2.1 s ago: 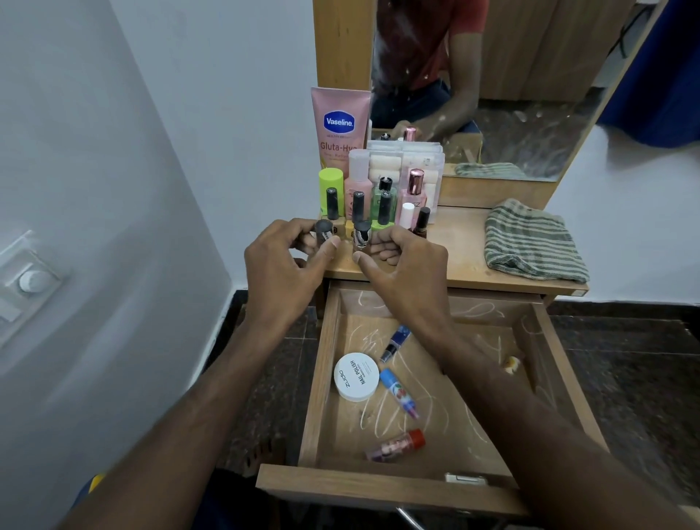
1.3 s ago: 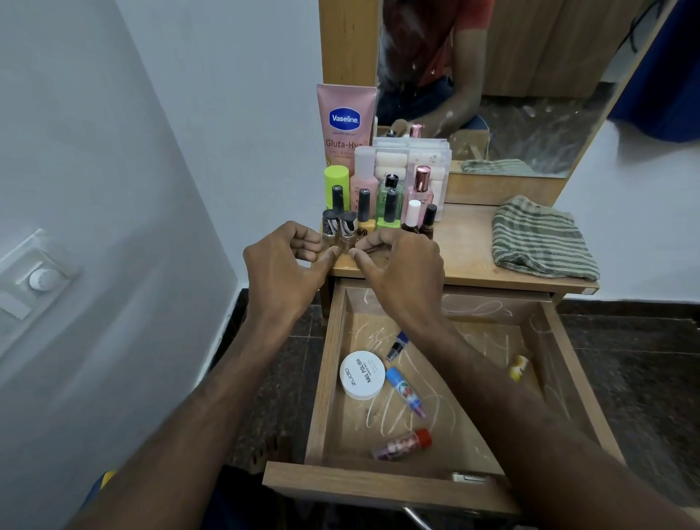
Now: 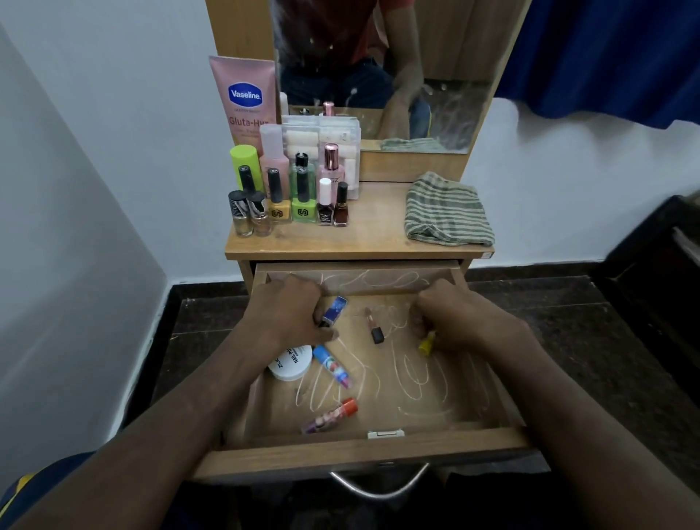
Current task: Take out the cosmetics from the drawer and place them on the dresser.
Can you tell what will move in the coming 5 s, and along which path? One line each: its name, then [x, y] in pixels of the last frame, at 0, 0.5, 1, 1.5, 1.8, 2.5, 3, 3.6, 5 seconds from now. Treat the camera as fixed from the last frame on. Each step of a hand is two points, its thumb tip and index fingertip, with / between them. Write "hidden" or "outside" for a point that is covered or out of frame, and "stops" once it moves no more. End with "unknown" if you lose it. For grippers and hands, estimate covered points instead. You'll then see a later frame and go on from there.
yellow lip balm tube: [428, 343] [378, 294] [383, 240] [340, 221] [334, 221] [337, 212] [275, 208] stops
light blue lip balm tube: [332, 366] [333, 365] [340, 276] [304, 253] [293, 242] [256, 219] [213, 205] [285, 233] [299, 212]
left hand: [337, 328]/[315, 314] [329, 369]/[346, 354] [331, 294]/[332, 277] [300, 271]/[301, 252] [292, 253]/[286, 234] [232, 220]/[274, 235] [199, 210]/[231, 218] [279, 240]/[275, 224] [335, 330]/[304, 317]
right hand: [431, 333]/[418, 330] [385, 289]/[371, 286] [395, 238]/[384, 236] [342, 233]/[351, 206] [351, 230]/[363, 233] [339, 208]/[346, 197] [277, 230]/[287, 211] [288, 261]/[291, 232] [344, 411]/[333, 401]

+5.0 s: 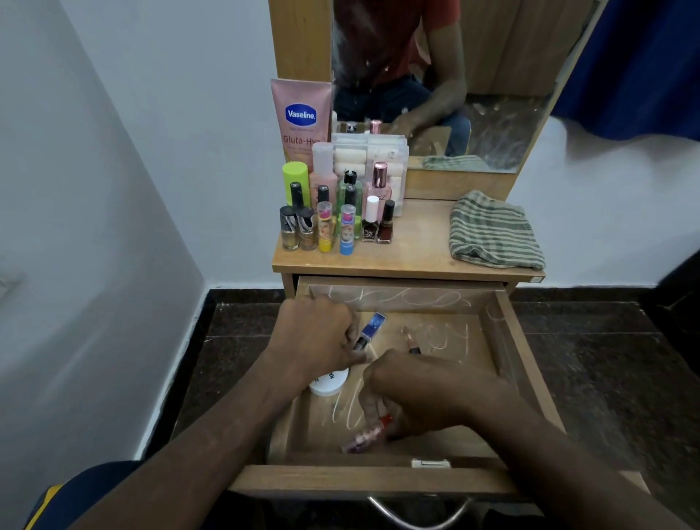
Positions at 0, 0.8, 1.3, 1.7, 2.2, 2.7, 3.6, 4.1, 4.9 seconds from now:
red lip balm tube: [367, 436] [364, 228] stops
slim dark blue spray vial: [369, 331] [371, 332] [373, 332] [374, 330] [379, 311] [381, 228] stops
small lipstick with black base: [411, 342] [411, 342] [411, 342] [411, 342] [411, 342] [411, 342] [402, 339] [395, 232] [391, 233]
round white jar: [329, 380] [329, 380] [329, 380] [329, 380] [329, 380] [329, 380] [333, 373] [364, 347] [439, 238]
left hand: [374, 347]/[343, 332] [361, 333]/[346, 324] [363, 334]/[346, 324] [360, 326]/[349, 320] [375, 298]/[372, 290] [372, 297]/[366, 301] [328, 382]/[339, 335] [374, 370]/[371, 307] [401, 340]/[394, 282]
right hand: [382, 432]/[371, 421] [357, 245]/[372, 235] [348, 248]/[370, 236] [369, 249]/[385, 246] [385, 327]/[381, 313] [380, 243]/[390, 226] [397, 336]/[406, 337] [393, 240]/[399, 230] [452, 235]/[468, 233]

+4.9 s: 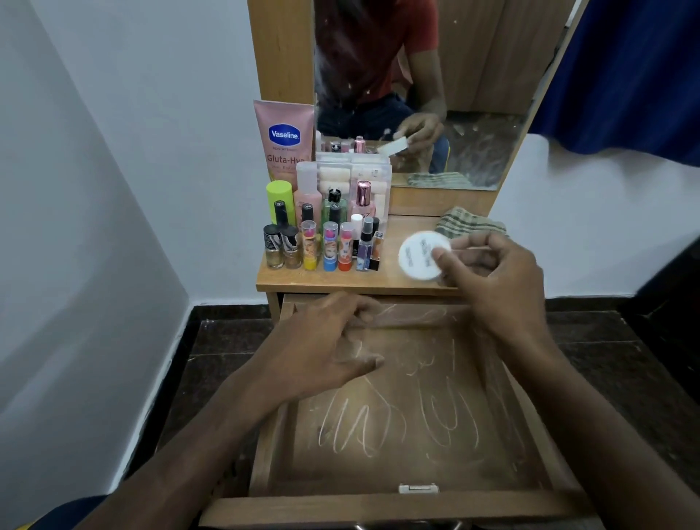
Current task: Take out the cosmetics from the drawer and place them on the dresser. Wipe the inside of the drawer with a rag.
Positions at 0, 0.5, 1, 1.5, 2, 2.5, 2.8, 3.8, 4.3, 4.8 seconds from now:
round white jar: [423, 256] [398, 244] stops
green striped rag: [470, 224] [470, 224] [475, 241] [466, 289] [388, 411] [402, 409] [424, 391] [419, 376] [444, 419] [459, 428]
left hand: [387, 358]/[380, 300] [371, 361]/[379, 340] [365, 363]/[372, 357] [399, 358]/[397, 311] [364, 367]/[364, 349] [410, 420]/[418, 364] [435, 411]/[434, 355] [434, 393]/[424, 342] [430, 444]/[459, 415] [447, 461]/[475, 444]
right hand: [436, 252]/[451, 250] [415, 218]/[427, 227] [418, 294]/[443, 229] [472, 282]/[458, 306] [429, 338]/[434, 325] [496, 323]/[504, 323] [479, 349]/[497, 344] [492, 347]/[500, 347] [504, 341]/[501, 346] [505, 342]/[502, 346]

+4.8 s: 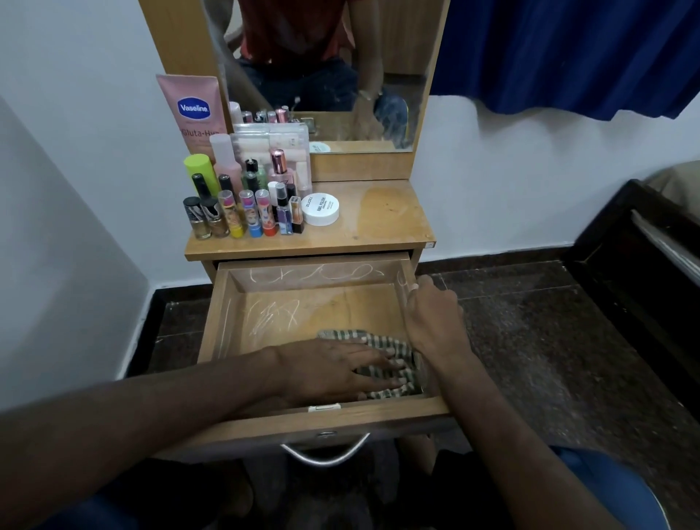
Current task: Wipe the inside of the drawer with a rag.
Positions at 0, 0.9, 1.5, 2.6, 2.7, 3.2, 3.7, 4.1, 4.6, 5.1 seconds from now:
green striped rag: [377, 363] [277, 336] [311, 316] [370, 367] [386, 367] [290, 380] [394, 369] [385, 354] [374, 313] [275, 328]
left hand: [365, 389]/[393, 375] [290, 345]/[267, 302] [351, 345]/[339, 305] [373, 381]/[366, 382] [396, 375]/[387, 375] [289, 386]/[270, 382] [380, 375]/[366, 383] [383, 329]/[374, 332] [402, 356]/[394, 303] [280, 355]/[272, 323]

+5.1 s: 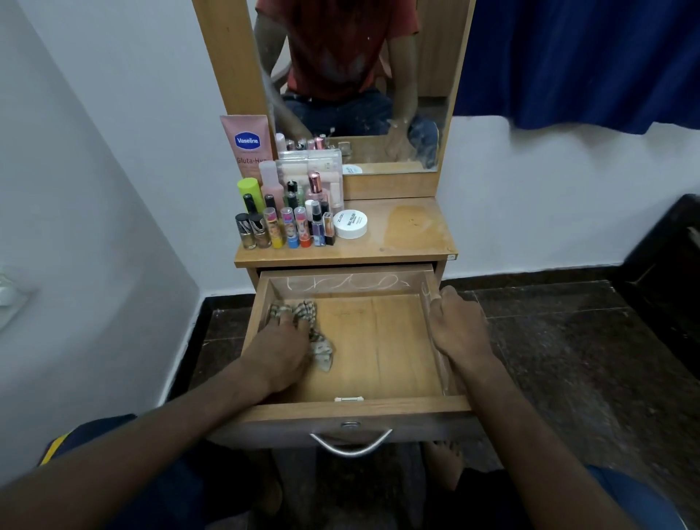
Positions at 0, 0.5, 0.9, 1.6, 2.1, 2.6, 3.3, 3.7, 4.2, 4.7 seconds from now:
green striped rag: [306, 329] [390, 357] [441, 352] [446, 367] [431, 278] [440, 275] [440, 358] [422, 308] [456, 358] [447, 372]
left hand: [310, 353]/[304, 325] [402, 326]/[401, 345] [442, 330]/[465, 336] [435, 352]/[451, 362] [431, 281]/[431, 296] [430, 282]/[431, 294] [452, 347]/[450, 353] [427, 269]/[414, 293] [472, 365]/[455, 374] [459, 389]/[452, 394]
right hand: [440, 297]/[439, 310] [451, 290]/[436, 313] [473, 279]/[434, 302] [473, 277]/[438, 299] [470, 282]/[450, 299] [471, 284]/[451, 301] [475, 278]/[435, 306] [477, 291]/[437, 316] [477, 288]/[439, 315] [471, 288]/[439, 313]

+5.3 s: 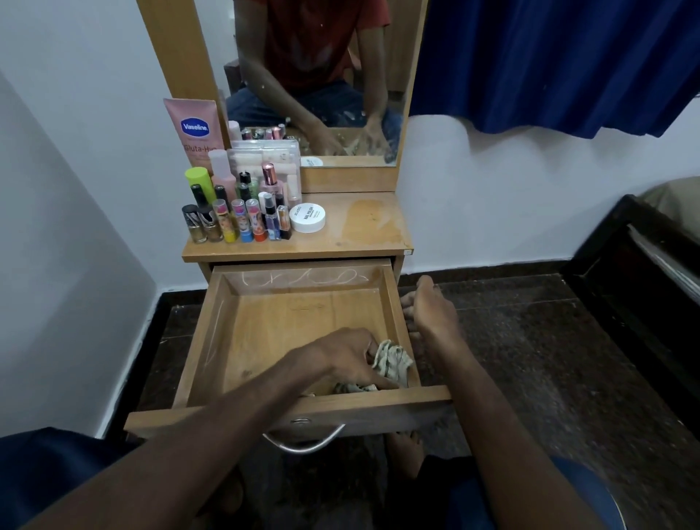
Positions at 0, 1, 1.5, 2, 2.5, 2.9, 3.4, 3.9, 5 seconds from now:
green striped rag: [386, 366] [375, 350] [411, 351] [392, 276] [399, 335] [400, 352] [343, 300] [361, 292] [307, 322]
left hand: [397, 389]/[384, 383] [386, 325]/[381, 350] [424, 357]/[402, 361] [386, 266]/[386, 287] [407, 317]/[392, 345] [405, 357]/[392, 368] [313, 277]/[355, 285] [227, 270]/[237, 282] [211, 274]/[232, 288]
right hand: [426, 280]/[404, 299] [423, 277]/[393, 303] [429, 282]/[400, 299] [434, 295]/[420, 304] [424, 281]/[398, 308] [422, 286]/[395, 315] [377, 256]/[347, 283] [362, 284]/[360, 281] [296, 342]/[301, 302]

